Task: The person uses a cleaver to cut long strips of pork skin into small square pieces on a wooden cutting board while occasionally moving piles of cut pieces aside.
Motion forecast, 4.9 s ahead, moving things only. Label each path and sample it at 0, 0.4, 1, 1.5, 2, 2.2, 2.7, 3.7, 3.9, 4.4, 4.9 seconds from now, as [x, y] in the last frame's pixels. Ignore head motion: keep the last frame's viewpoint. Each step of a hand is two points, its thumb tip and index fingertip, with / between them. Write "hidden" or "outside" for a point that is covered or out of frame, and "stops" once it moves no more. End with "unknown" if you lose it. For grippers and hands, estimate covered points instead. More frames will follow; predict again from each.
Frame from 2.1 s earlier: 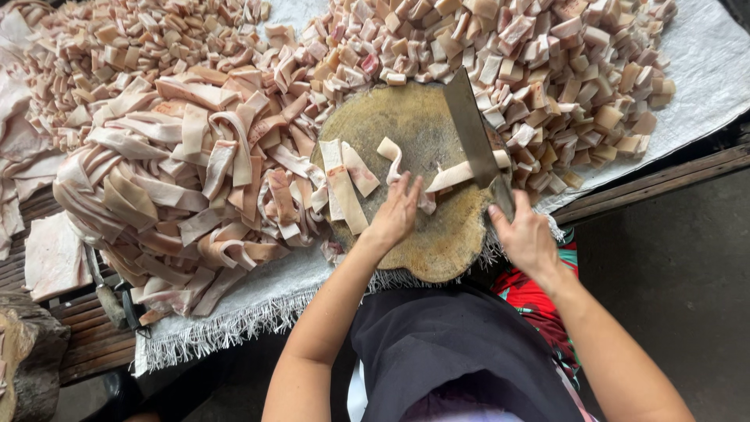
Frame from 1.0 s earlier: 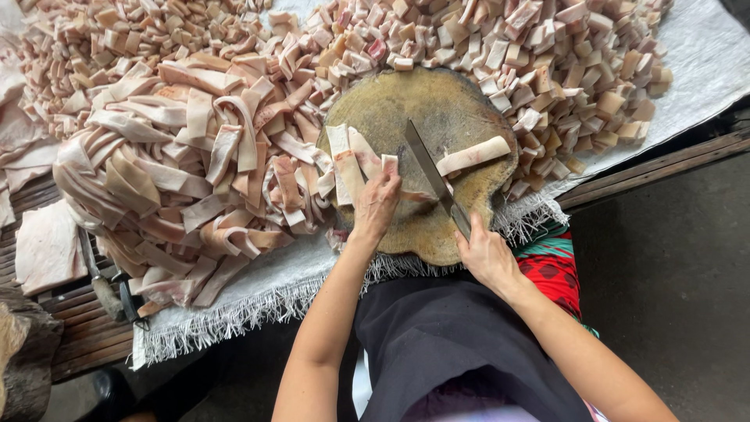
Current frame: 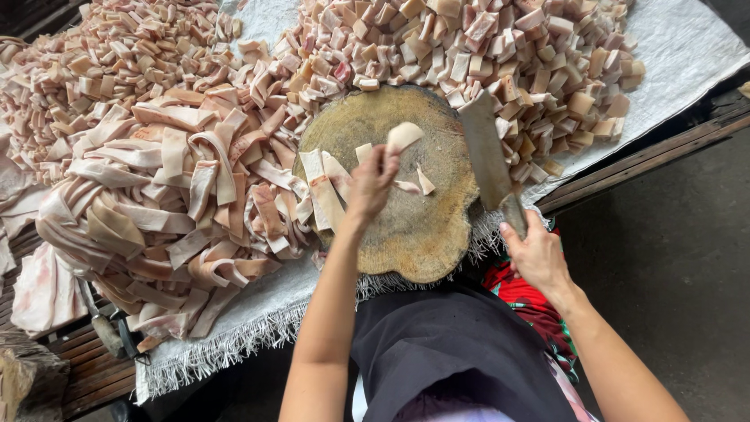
cleaver: [489, 158] [442, 187] [471, 162] [424, 183] [443, 117] [436, 158] [437, 113] [430, 173] [444, 155] [430, 171] [421, 140]
long pork skin strip: [401, 141] [368, 162] [405, 193] [406, 194] [416, 190] [407, 195] [417, 192] [408, 195] [418, 191] [423, 190] [425, 189]
left hand: [395, 160]/[400, 159] [360, 167]/[367, 146] [387, 202]/[384, 190] [390, 202]/[386, 197] [385, 206]/[379, 198] [375, 209]/[373, 207] [391, 205]/[387, 200] [390, 200]/[390, 197] [402, 200]/[403, 195] [409, 194]/[406, 190] [409, 191]/[404, 182]
right hand: [503, 225]/[510, 216] [475, 245]/[484, 234] [491, 228]/[505, 214] [459, 240]/[469, 233] [472, 209]/[485, 201] [466, 214]/[481, 206] [465, 212]/[478, 206] [464, 230]/[480, 223] [472, 218]/[483, 211] [464, 229]/[479, 228] [457, 228]/[466, 217]

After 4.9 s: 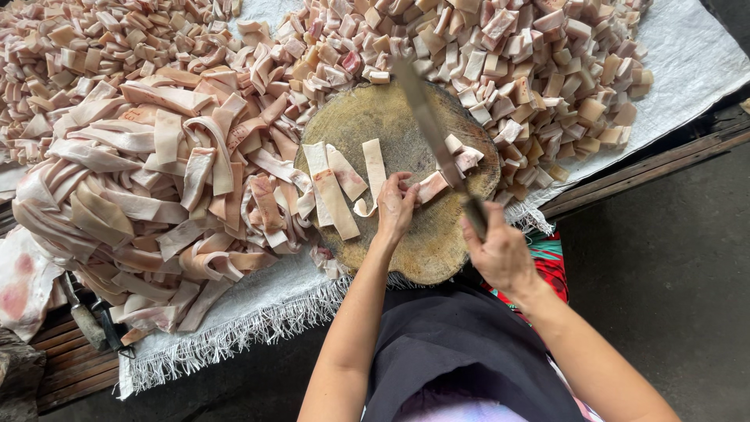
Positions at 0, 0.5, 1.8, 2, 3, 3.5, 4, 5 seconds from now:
cleaver: [434, 135] [448, 137] [472, 168] [431, 131] [443, 167] [425, 178] [428, 129] [433, 171]
curled pork skin strip: [375, 170] [375, 170] [413, 189] [407, 189] [400, 201] [406, 203] [418, 193] [422, 196]
left hand: [416, 186]/[410, 177] [401, 181]/[401, 168] [388, 210]/[384, 201] [378, 211]/[372, 203] [373, 215]/[374, 209] [386, 212]/[383, 206] [399, 204]/[396, 201] [409, 200]/[409, 199]
right hand: [466, 225]/[475, 214] [477, 217]/[486, 212] [496, 233]/[508, 228] [477, 220]/[486, 207] [476, 226]/[488, 218] [457, 234]/[474, 229] [466, 223]/[476, 218] [466, 231]/[478, 226]

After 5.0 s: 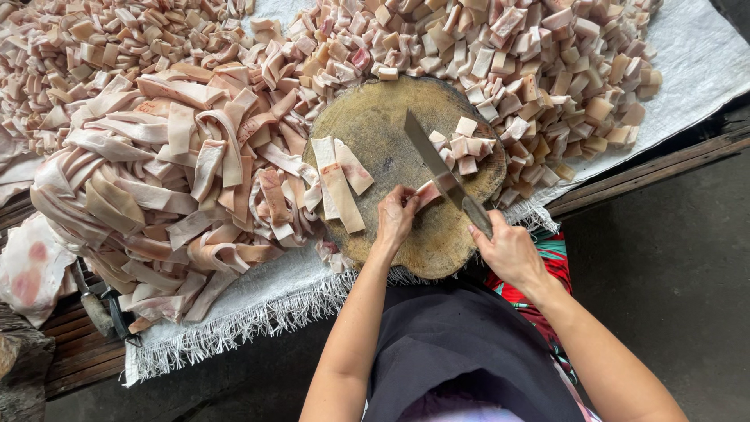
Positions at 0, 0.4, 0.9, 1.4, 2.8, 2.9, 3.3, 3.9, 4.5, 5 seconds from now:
cleaver: [439, 166] [426, 179] [488, 116] [499, 97] [495, 152] [489, 165] [496, 157] [454, 103] [444, 100] [451, 125]
pork skin strip with red stamp: [342, 197] [342, 197] [342, 197] [342, 197] [337, 193] [336, 192] [388, 177] [432, 186] stops
bunch of pork skin squares: [464, 147] [464, 147] [458, 149] [478, 47] hidden hidden hidden hidden hidden hidden
left hand: [414, 196]/[415, 194] [422, 195]/[418, 189] [461, 199]/[421, 161] [463, 63]/[449, 68] [359, 208]/[323, 196] [359, 212]/[325, 194] [384, 192]/[388, 187] [405, 196]/[403, 191] [408, 196]/[406, 190] [413, 193]/[412, 189]
right hand: [472, 227]/[483, 222] [451, 233]/[470, 226] [506, 197]/[524, 190] [505, 170]/[518, 169] [514, 227]/[531, 213] [503, 226]/[524, 209] [509, 229]/[523, 213] [487, 207]/[499, 197] [479, 204]/[488, 193] [482, 204]/[491, 198]

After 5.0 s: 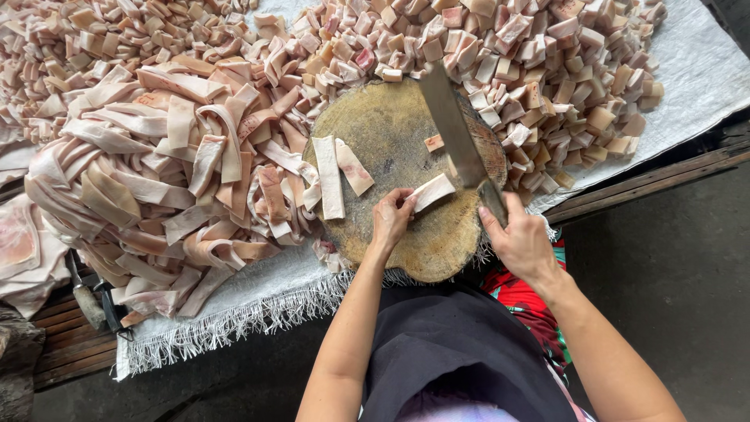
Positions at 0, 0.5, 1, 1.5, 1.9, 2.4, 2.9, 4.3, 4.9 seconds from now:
cleaver: [455, 131] [435, 166] [426, 174] [427, 187] [462, 168] [458, 157] [430, 177] [423, 174] [480, 148]
short pinkish pork skin strip: [354, 168] [354, 168] [354, 168] [351, 162] [371, 167] [433, 194] [430, 198] [428, 192] hidden
left hand: [413, 198]/[413, 193] [414, 197]/[416, 191] [418, 193]/[416, 192] [375, 181]/[347, 165] [368, 172]/[374, 167] [419, 199]/[413, 191] [406, 205]/[405, 203] [418, 193]/[413, 187] [344, 193]/[325, 186]
right hand: [483, 211]/[492, 206] [465, 225]/[477, 220] [453, 230]/[469, 222] [464, 247]/[472, 240] [487, 229]/[501, 224] [481, 219]/[493, 213] [458, 234]/[473, 219] [454, 230]/[469, 224] [503, 196]/[498, 207]

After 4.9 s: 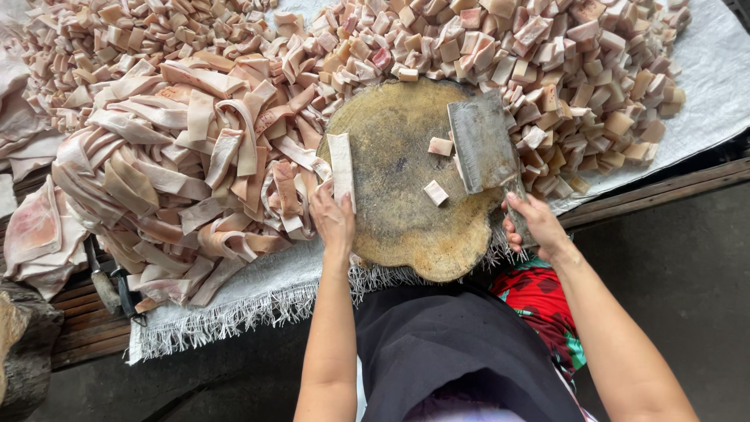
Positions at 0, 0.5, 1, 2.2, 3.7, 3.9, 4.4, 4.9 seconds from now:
cleaver: [486, 147] [429, 199] [471, 171] [442, 96] [431, 174] [442, 167] [433, 180] [418, 148]
straight white pork skin strip: [342, 171] [339, 171] [413, 152] [412, 198] [428, 198] [428, 200] [433, 200] [429, 194]
left hand: [350, 191]/[331, 184] [349, 196]/[336, 198] [386, 176]/[389, 172] [389, 208]/[388, 202] [415, 198]/[414, 195] [413, 199]/[414, 194] [419, 195]/[419, 191] [410, 193]/[407, 185]
right hand: [510, 194]/[505, 205] [469, 252]/[482, 245] [493, 232]/[509, 229] [477, 204]/[489, 197] [458, 228]/[477, 223] [473, 225]/[486, 229] [462, 234]/[478, 223] [457, 228]/[469, 224]

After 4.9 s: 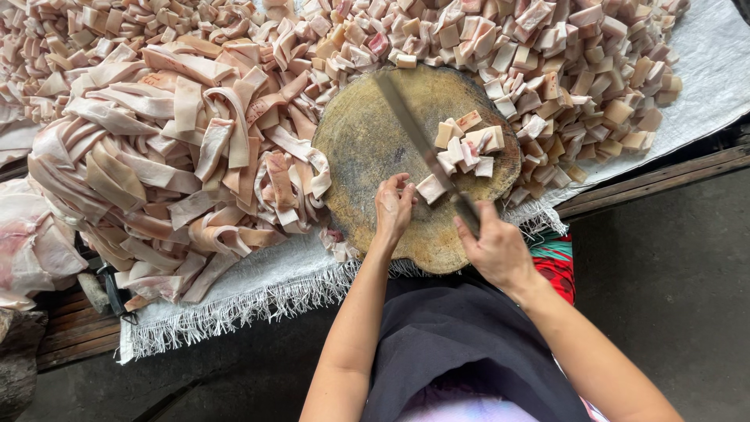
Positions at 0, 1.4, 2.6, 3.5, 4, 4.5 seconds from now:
cleaver: [422, 141] [526, 61] [484, 166] [493, 162] [489, 137] [459, 155]
bunch of pork skin squares: [468, 145] outside hidden hidden hidden hidden
curved pale pork skin strip: [313, 156] [313, 156] [310, 162] [441, 186] [445, 184] [438, 187]
left hand: [410, 187]/[408, 178] [483, 60]/outside [328, 179]/[304, 177] [422, 191]/[412, 170] [429, 193]/[424, 190] [419, 191]/[421, 196]
right hand: [459, 223]/[472, 220] [520, 135]/[531, 137] [497, 230]/[514, 218] [506, 234]/[521, 221] [508, 224]/[521, 206] [488, 216]/[499, 215]

